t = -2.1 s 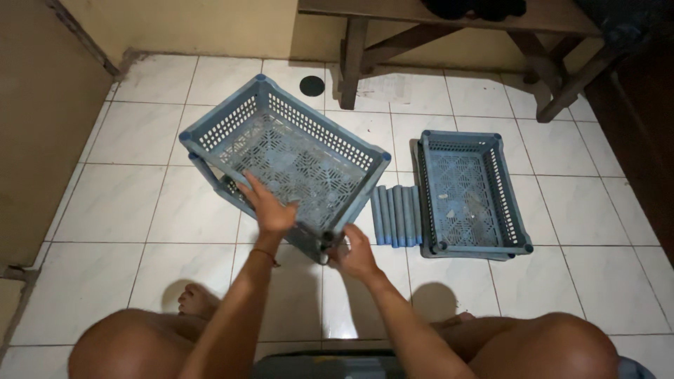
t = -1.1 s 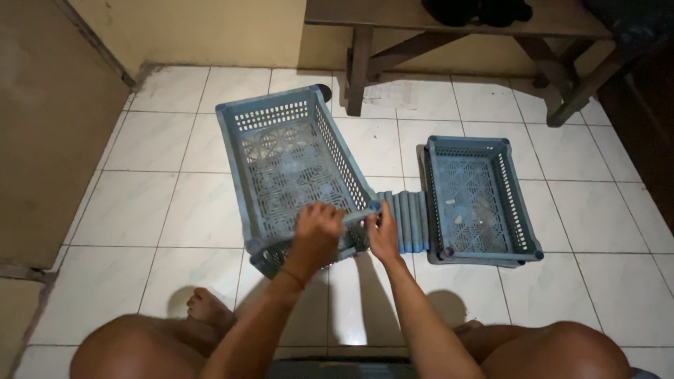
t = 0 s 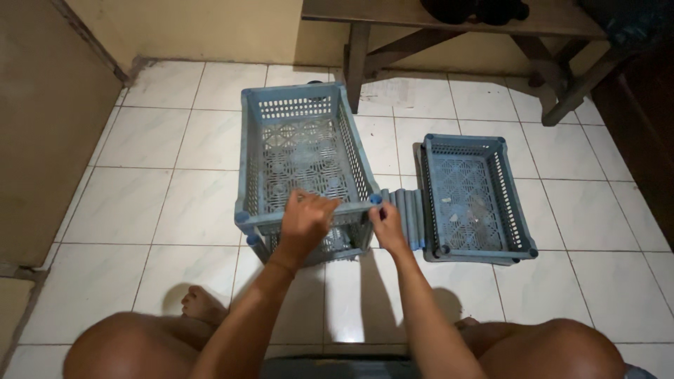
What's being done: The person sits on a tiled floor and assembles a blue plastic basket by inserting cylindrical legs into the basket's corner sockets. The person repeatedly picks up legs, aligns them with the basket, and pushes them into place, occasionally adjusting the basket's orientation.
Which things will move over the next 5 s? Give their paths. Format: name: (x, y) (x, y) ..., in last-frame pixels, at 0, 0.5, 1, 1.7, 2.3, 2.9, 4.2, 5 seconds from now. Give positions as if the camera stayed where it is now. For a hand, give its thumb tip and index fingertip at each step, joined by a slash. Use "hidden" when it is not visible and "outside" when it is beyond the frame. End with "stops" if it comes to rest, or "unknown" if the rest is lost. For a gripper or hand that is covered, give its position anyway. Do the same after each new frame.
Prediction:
blue plastic basket tray: (303, 158) (302, 160) (302, 161) (316, 127) (469, 136) (479, 183) (473, 187) (480, 189)
left hand: (333, 204)/(338, 199) (323, 224)/(328, 223) (275, 184)/(253, 171) (252, 166)/(257, 172) (434, 174)/(426, 177) (451, 217)/(441, 219) (451, 236)/(445, 221) (430, 236)/(432, 216)
right hand: (369, 206)/(371, 212) (368, 228)/(375, 206) (362, 199)/(368, 205) (388, 172)/(389, 175) (553, 173)/(551, 178) (543, 227)/(539, 228) (536, 230)/(537, 230) (548, 180)/(562, 176)

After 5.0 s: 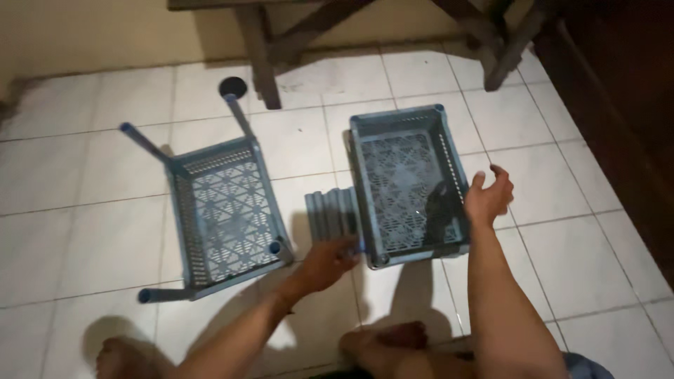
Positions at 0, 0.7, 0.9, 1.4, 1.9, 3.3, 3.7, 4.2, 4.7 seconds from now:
blue plastic basket with legs: (226, 216) (226, 216) (220, 220) (227, 234) (240, 240) (233, 246) stops
blue cylindrical leg: (280, 252) (277, 253) (265, 257) (256, 251) (286, 240) (281, 237) (272, 233) (282, 232) (283, 229)
blue cylindrical leg: (165, 295) (165, 295) (165, 295) (124, 264) (143, 270) (131, 277) (133, 266) stops
left hand: (354, 262)/(355, 237) (217, 301)/(213, 286) (222, 302)/(214, 291) (233, 299)/(227, 296) (252, 298)/(247, 296) (249, 301)/(244, 298) (241, 295)/(243, 294) (247, 297)/(243, 300) (242, 298)/(243, 300)
right hand: (479, 174)/(493, 167) (263, 261)/(266, 246) (250, 260)/(254, 247) (232, 242)/(237, 234) (254, 228)/(264, 244) (244, 235)/(261, 246) (235, 249)/(268, 237) (251, 237)/(261, 248) (252, 240)/(271, 242)

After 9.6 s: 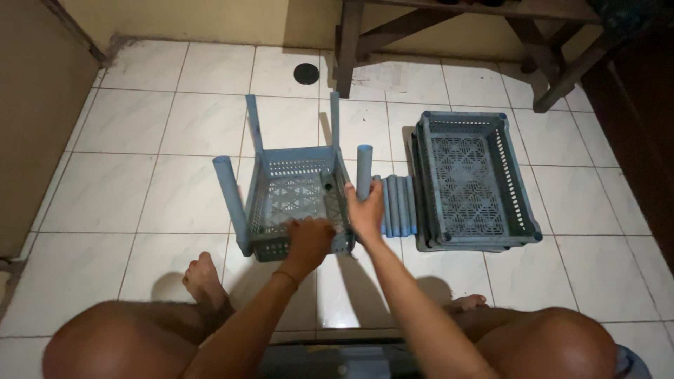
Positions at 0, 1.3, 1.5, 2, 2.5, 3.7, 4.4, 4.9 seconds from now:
blue plastic basket with legs: (297, 201) (301, 202) (301, 200) (303, 198) (301, 191) (305, 189) (327, 198) (325, 200)
blue cylindrical leg: (363, 181) (361, 186) (378, 181) (413, 202) (411, 197) (411, 209) stops
blue cylindrical leg: (232, 199) (233, 205) (238, 213) (243, 232) (243, 232) (255, 203) (292, 189) (344, 192)
left hand: (330, 232)/(332, 235) (333, 235)/(331, 238) (331, 244)/(330, 244) (331, 254)/(327, 253) (333, 248)/(332, 247) (357, 228)/(352, 220) (357, 267)/(364, 251) (333, 257)/(321, 249)
right hand: (347, 186)/(365, 185) (346, 193)/(352, 203) (359, 181)/(363, 190) (409, 210)/(415, 200) (398, 215)/(402, 208) (250, 222)/(259, 194) (276, 202)/(282, 205) (326, 195)/(330, 209)

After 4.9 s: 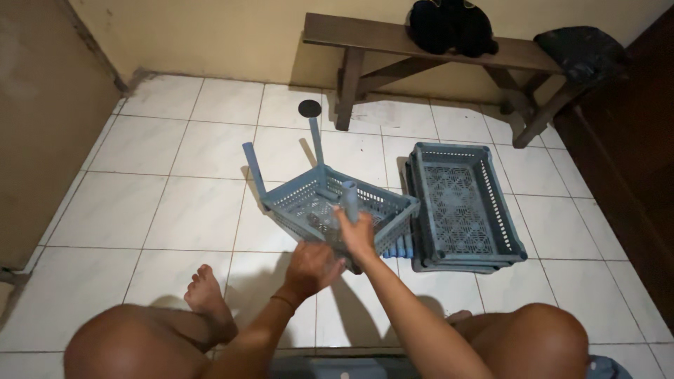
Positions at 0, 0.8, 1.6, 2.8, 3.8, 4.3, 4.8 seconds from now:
blue plastic basket with legs: (335, 213) (302, 223) (302, 227) (306, 222) stops
blue cylindrical leg: (351, 208) (367, 211) (363, 211) (356, 208) (347, 197) stops
left hand: (342, 263)/(331, 256) (338, 258)/(340, 246) (344, 262)/(344, 251) (343, 258)/(342, 243) (347, 252)/(342, 240) (341, 249)/(342, 235) (344, 252)/(340, 240)
right hand: (336, 209)/(339, 222) (355, 208)/(361, 214) (351, 209)/(355, 214) (343, 207)/(346, 209) (334, 195)/(339, 210) (341, 192)/(349, 201) (337, 194)/(341, 208)

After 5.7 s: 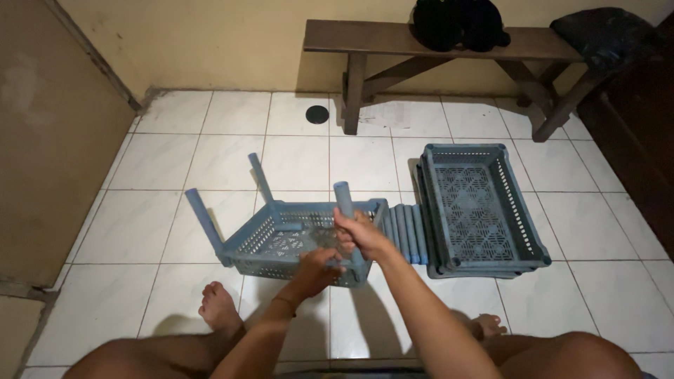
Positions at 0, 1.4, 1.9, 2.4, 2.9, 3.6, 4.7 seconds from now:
blue plastic basket with legs: (303, 240) (305, 238) (304, 240) (306, 239) (306, 237) (311, 229) (312, 212)
blue cylindrical leg: (347, 214) (340, 214) (345, 211) (345, 220) (345, 219) (341, 218) (420, 220)
left hand: (345, 270)/(338, 262) (340, 268)/(341, 261) (344, 272)/(341, 261) (346, 275)/(341, 269) (344, 267)/(343, 261) (347, 270)/(345, 258) (361, 262)/(354, 257)
right hand: (333, 209)/(341, 225) (331, 216)/(337, 218) (333, 216)/(344, 217) (330, 224)/(340, 240) (338, 228)/(346, 227) (329, 225)/(338, 237) (415, 231)/(422, 231)

